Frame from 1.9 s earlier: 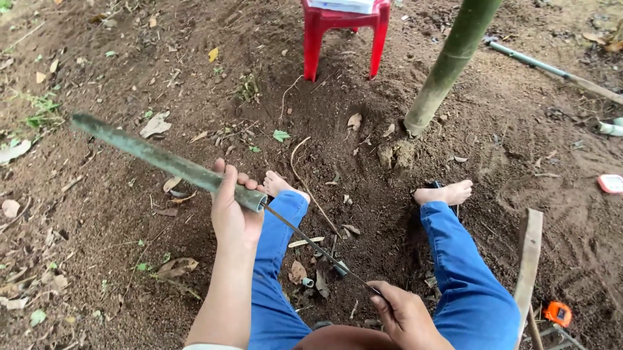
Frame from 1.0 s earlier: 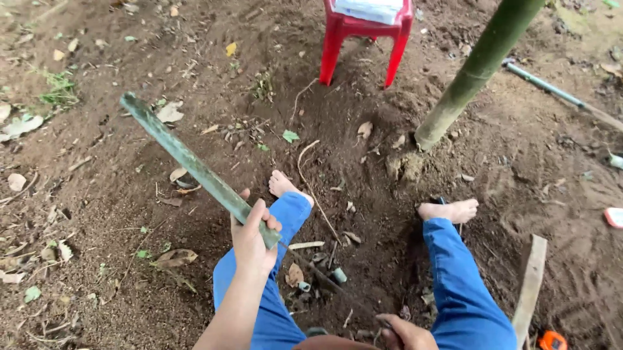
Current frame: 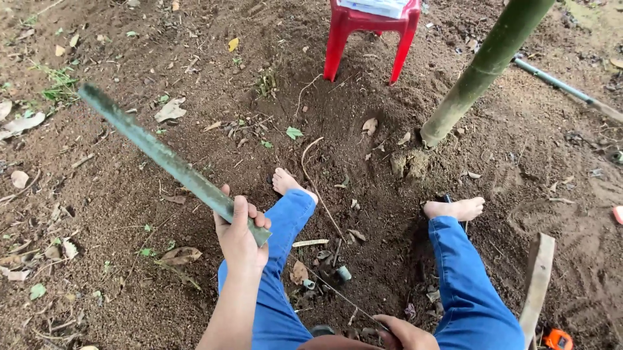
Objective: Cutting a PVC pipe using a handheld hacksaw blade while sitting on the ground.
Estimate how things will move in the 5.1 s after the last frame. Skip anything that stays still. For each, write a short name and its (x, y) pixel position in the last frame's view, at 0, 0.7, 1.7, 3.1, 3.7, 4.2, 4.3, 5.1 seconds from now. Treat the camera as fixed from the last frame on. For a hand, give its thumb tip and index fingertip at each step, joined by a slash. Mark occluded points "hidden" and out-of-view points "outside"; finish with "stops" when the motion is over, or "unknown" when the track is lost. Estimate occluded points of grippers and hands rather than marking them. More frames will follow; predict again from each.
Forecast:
weathered blue-green PVC pipe: (173, 164) (175, 148) (286, 172) (204, 165) (241, 147) (317, 138) (320, 147) (334, 168)
hacksaw blade with black grip: (331, 289) (343, 277) (356, 255) (444, 231) (402, 267) (505, 316) outside outside
left hand: (238, 201)/(224, 185) (268, 199)/(243, 180) (328, 192)/(325, 193) (249, 217)/(245, 221) (264, 225)/(258, 220) (293, 229)/(289, 221) (297, 228)/(295, 220) (327, 215)/(330, 203)
right hand: (385, 334)/(378, 319) (402, 323)/(403, 299) (385, 290)/(387, 299) (450, 286)/(452, 291) (427, 331)/(428, 327) outside outside outside

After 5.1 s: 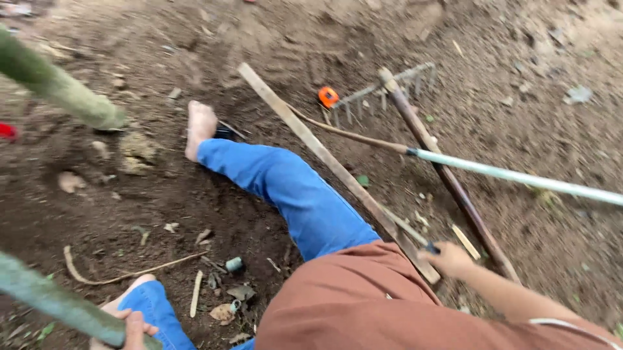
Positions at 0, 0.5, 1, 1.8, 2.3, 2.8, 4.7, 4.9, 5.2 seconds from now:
weathered blue-green PVC pipe: (63, 306) (43, 304) (36, 297) (23, 348) outside outside outside outside outside
hacksaw blade with black grip: (409, 229) (408, 228) (398, 242) hidden hidden (107, 49) (315, 124) (145, 156) (179, 203)
flat brown hose: (321, 151) (321, 151) (318, 154) hidden hidden (190, 108) (128, 104) (132, 114) (130, 121)
left hand: (136, 318)/(123, 311) (145, 325)/(133, 322) (150, 326)/(142, 323) (153, 335)/(146, 334) (147, 322)/(136, 327) outside outside outside outside
right hand: (417, 255)/(429, 260) (419, 264)/(426, 256) (413, 260)/(417, 268) unknown

